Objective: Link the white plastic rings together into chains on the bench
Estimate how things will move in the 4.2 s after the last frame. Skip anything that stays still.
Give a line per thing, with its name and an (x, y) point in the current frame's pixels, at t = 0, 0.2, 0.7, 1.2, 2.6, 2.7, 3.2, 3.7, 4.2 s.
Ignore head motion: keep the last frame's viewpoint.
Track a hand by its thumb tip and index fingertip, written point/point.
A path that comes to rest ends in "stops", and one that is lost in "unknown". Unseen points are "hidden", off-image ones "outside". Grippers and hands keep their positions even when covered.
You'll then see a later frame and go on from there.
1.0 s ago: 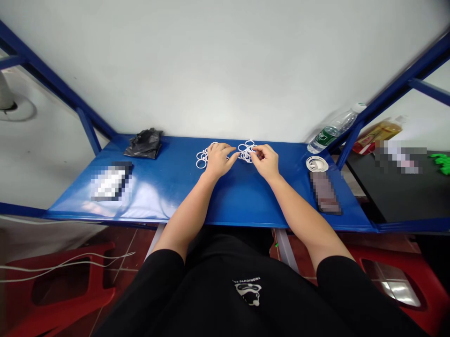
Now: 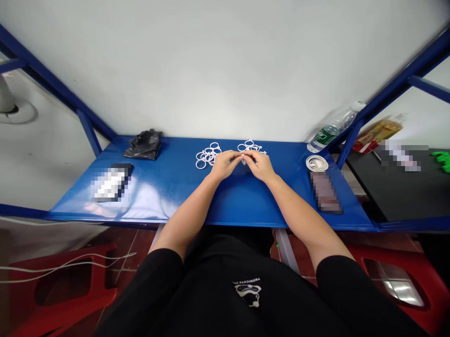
white plastic ring: hidden hidden hidden (261, 155) (246, 159) (246, 160) (245, 159) (219, 149) hidden
left hand: (243, 156)/(243, 156) (244, 157)/(243, 158) (244, 156)/(243, 159) (216, 146)/(219, 147) (246, 158)/(245, 160) (245, 158)/(244, 161) (244, 158)/(243, 159) (220, 148)/(221, 147) (225, 156)/(227, 152)
right hand: (244, 157)/(240, 154) (245, 156)/(241, 155) (245, 155)/(243, 158) (268, 153)/(264, 149) (246, 156)/(244, 157) (246, 157)/(244, 158) (245, 156)/(242, 158) (248, 162)/(240, 157) (246, 164)/(242, 158)

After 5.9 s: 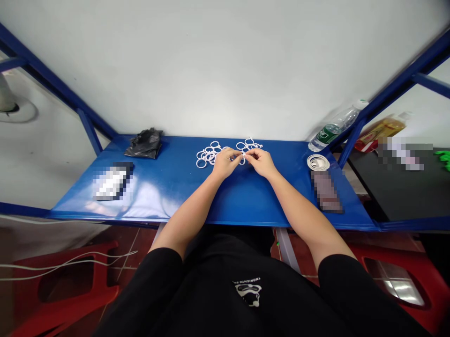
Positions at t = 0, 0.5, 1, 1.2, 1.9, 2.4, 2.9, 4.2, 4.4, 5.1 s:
left hand: (241, 156)/(243, 156) (242, 158)/(244, 159) (242, 158)/(243, 160) (236, 151)/(237, 152) (227, 153)/(225, 158) (245, 162)/(246, 158) (235, 151)/(236, 156) (243, 155)/(246, 153) stops

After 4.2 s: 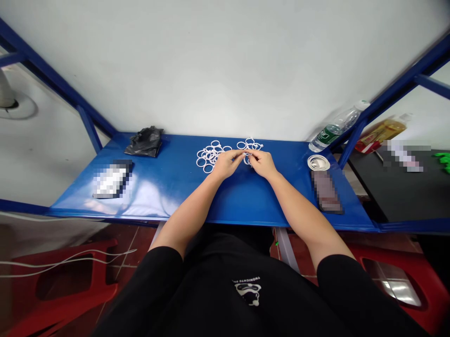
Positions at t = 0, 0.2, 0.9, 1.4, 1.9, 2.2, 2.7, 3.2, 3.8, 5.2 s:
white plastic ring: (247, 159) (248, 157) (244, 157) (244, 159) (221, 148) hidden hidden hidden hidden hidden
left hand: (244, 155)/(246, 152) (245, 155)/(245, 154) (244, 155)/(246, 154) (243, 155)/(244, 157) (225, 144)/(226, 145) (223, 150)/(224, 152) (238, 158)/(240, 157) (244, 160)/(247, 155) (244, 156)/(245, 157) (225, 150)/(227, 152)
right hand: (249, 155)/(243, 150) (248, 154)/(245, 150) (246, 155)/(245, 154) (245, 156)/(244, 157) (256, 163)/(247, 163) (250, 165)/(247, 165) (245, 165)/(240, 160) (248, 155)/(245, 155) (246, 155)/(245, 155) (249, 162)/(244, 159)

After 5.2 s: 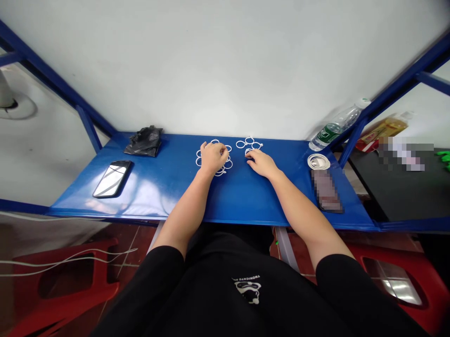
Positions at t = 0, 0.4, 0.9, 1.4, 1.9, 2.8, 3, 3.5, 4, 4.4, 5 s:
white plastic ring: (250, 154) (245, 151) (241, 157) (243, 156) (243, 157) (219, 149) hidden hidden hidden hidden hidden
left hand: (224, 150)/(226, 152) (228, 150)/(232, 150) (238, 152)/(242, 151) (242, 155)/(244, 155) (242, 155)/(243, 156) (221, 148)/(223, 148) (222, 151)/(223, 153) (238, 153)/(240, 153) (242, 154)/(242, 155) (242, 154)/(242, 154) (243, 153)/(244, 152)
right hand: (248, 161)/(244, 158) (248, 156)/(242, 151) (239, 163)/(240, 154) (245, 155)/(241, 155) (245, 155)/(241, 156) (246, 161)/(243, 155) (247, 159)/(244, 151) (246, 160)/(241, 149) (245, 155)/(241, 155) stops

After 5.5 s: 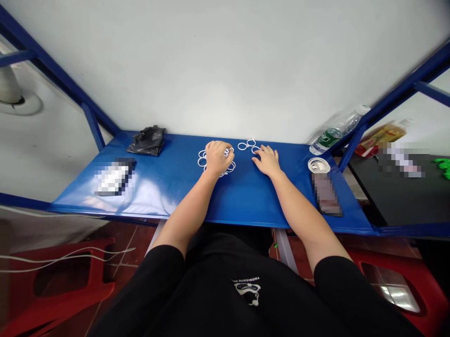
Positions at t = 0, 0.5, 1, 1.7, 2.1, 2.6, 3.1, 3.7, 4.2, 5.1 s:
white plastic ring: (256, 150) (248, 154) (247, 160) (241, 155) (247, 158) (238, 156) hidden hidden hidden hidden
white plastic ring: (242, 146) (242, 146) (242, 146) (242, 146) (242, 146) (242, 146) (242, 146) (255, 162) (250, 163) (252, 167)
white plastic ring: (251, 143) (251, 143) (251, 143) (251, 143) (251, 143) (251, 143) (250, 142) (258, 159) (258, 158) hidden
left hand: (230, 149)/(231, 148) (237, 154)/(238, 149) (250, 163)/(252, 151) (246, 160)/(245, 148) (248, 160)/(249, 153) (241, 156)/(243, 152) (231, 159)/(234, 158) (240, 157)/(234, 163) (249, 162)/(251, 161) (251, 161)/(251, 163)
right hand: (251, 157)/(253, 154) (250, 152)/(250, 157) (247, 152)/(249, 152) (248, 154)/(247, 155) (250, 154)/(247, 155) (250, 153)/(247, 154) (245, 151)/(244, 143) (257, 166)/(256, 164) (254, 164)/(255, 163) (252, 162)/(247, 155)

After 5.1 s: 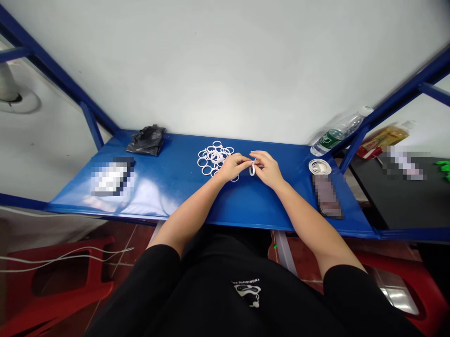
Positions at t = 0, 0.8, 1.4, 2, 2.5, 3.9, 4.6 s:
white plastic ring: (252, 168) (250, 167) (249, 167) (233, 154) (236, 158) hidden hidden
white plastic ring: hidden hidden hidden (259, 160) (260, 162) (251, 166) (249, 164)
left hand: (251, 161)/(252, 164) (251, 161)/(250, 164) (250, 160)/(249, 163) (236, 149)/(235, 150) (236, 153)/(236, 155) (250, 164)/(250, 164) (248, 160)/(248, 161)
right hand: (252, 163)/(248, 156) (251, 162)/(251, 165) (251, 161)/(252, 164) (260, 158)/(259, 155) (259, 165)/(256, 158) (253, 163)/(250, 165) (246, 169)/(245, 159)

